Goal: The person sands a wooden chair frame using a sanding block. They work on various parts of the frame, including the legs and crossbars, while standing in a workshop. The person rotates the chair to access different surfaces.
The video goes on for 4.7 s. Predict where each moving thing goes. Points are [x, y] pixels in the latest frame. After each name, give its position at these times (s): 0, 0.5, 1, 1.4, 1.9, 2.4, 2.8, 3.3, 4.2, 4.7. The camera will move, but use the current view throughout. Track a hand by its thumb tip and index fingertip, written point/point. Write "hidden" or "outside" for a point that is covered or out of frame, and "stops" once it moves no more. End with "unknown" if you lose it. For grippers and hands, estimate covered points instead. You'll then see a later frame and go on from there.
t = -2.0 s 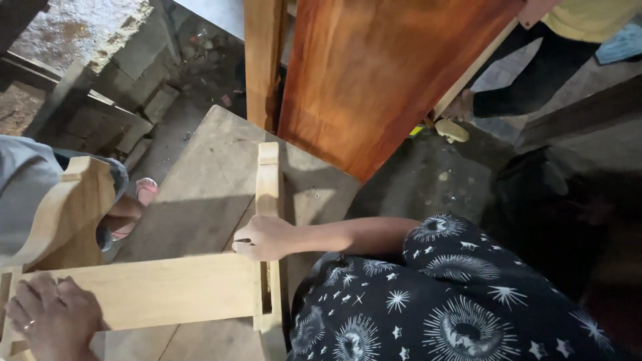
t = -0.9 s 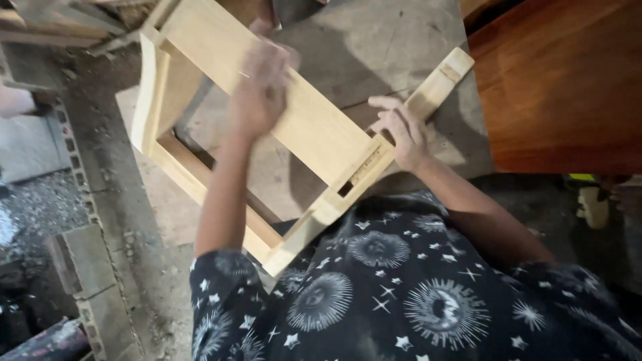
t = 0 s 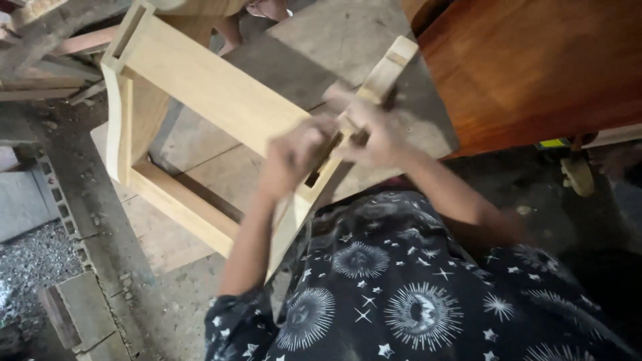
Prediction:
small reddish-brown sanding block: [325, 134] [342, 127] [355, 122] [363, 103] [373, 78] [353, 107] [397, 49] [397, 41] [410, 52] [417, 58]
left hand: [327, 139]/[329, 142] [350, 163]/[324, 116] [354, 154]/[334, 135] [363, 146]/[334, 133] [365, 139]/[333, 127] [364, 139]/[334, 124] [368, 133]/[336, 132] [365, 142]/[332, 127] [361, 136]/[344, 113] [357, 137]/[342, 112]
right hand: [335, 142]/[334, 99] [358, 97]/[354, 85] [361, 121]/[360, 116] [372, 97]/[370, 91] [373, 98]/[365, 87] [358, 125]/[349, 113] [401, 57]/[394, 44] [401, 53]/[388, 51] [431, 44]/[422, 38] [404, 77]/[415, 61]

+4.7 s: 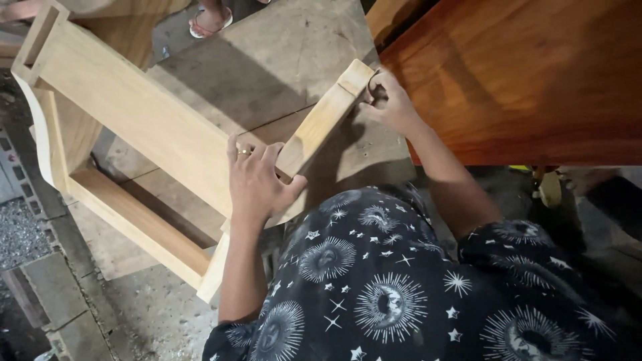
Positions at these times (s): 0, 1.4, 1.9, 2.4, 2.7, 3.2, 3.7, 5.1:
small reddish-brown sanding block: [374, 86] [363, 65] [369, 55] [366, 72] [368, 73] [364, 73] [341, 55] [342, 67]
right hand: [360, 105]/[371, 88] [365, 61]/[370, 87] [369, 58]/[360, 67] [371, 71]/[365, 63] [370, 72]/[364, 67] [373, 66]/[363, 65] [334, 56]/[363, 70] [336, 64]/[361, 63]

